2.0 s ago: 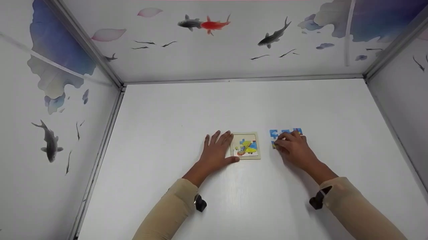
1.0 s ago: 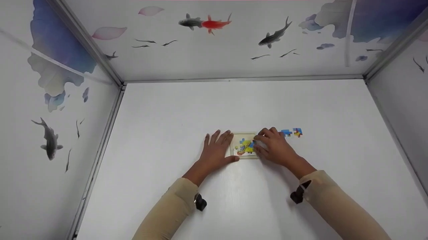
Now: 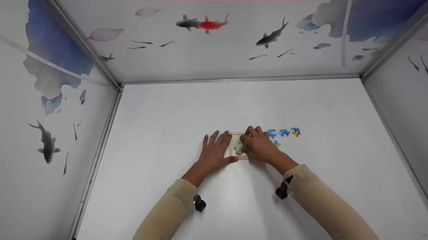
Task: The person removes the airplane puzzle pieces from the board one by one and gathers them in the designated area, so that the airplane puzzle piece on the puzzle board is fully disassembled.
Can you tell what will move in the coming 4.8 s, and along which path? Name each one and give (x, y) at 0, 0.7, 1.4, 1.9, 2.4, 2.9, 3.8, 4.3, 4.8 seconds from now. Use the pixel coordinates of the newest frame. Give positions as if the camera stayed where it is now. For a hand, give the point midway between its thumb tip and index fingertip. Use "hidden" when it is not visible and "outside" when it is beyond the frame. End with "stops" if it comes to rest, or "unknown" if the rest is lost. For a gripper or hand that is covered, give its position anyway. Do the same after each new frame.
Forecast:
yellow and blue puzzle piece with four tabs: (243, 144) (243, 144) (243, 144) (243, 143) (244, 144) (249, 144) (282, 143) (286, 144) (286, 143)
right hand: (243, 145) (243, 145) (243, 144) (243, 145) (244, 145) (250, 146) (282, 147) (287, 148) (286, 148)

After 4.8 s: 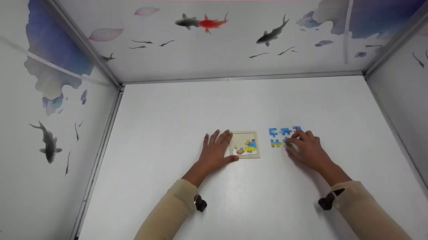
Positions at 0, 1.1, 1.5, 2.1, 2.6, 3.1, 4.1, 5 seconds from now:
right hand: (288, 147) (288, 148) (288, 147) (278, 144) (259, 145) (253, 145) stops

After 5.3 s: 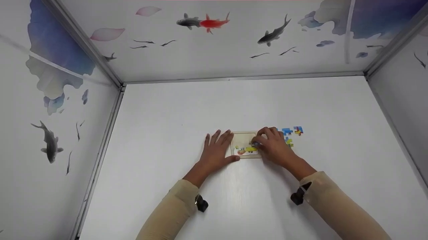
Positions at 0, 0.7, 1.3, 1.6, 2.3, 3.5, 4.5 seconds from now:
blue and yellow edge puzzle piece: (255, 144) (285, 144) (301, 144) stops
right hand: (258, 145) (287, 147) (303, 148) (304, 147) (304, 146) (302, 146) (262, 147)

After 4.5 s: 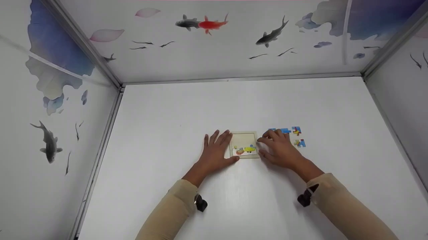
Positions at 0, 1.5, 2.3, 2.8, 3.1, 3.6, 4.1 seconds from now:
right hand: (261, 147) (238, 151) stops

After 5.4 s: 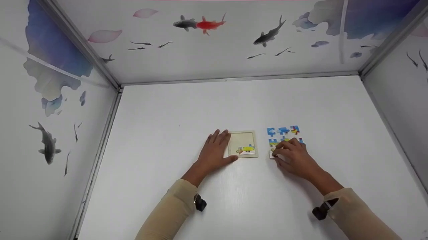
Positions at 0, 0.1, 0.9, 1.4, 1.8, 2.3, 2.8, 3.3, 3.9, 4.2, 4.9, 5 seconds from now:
right hand: (276, 159) (277, 159) (277, 159) (278, 159) (276, 159) (271, 156) (252, 152) (243, 153) stops

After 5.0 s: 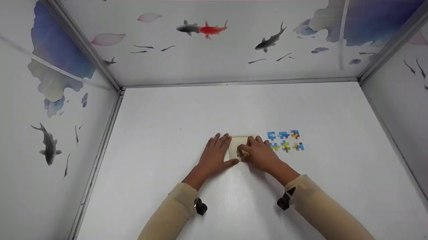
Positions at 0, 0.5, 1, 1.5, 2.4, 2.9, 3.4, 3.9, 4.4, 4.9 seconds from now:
white and orange edge puzzle piece: (243, 154) (243, 154) (242, 154) (243, 155) (266, 156) (285, 159) stops
right hand: (242, 156) (242, 157) (242, 157) (243, 156) (269, 157) (289, 161) stops

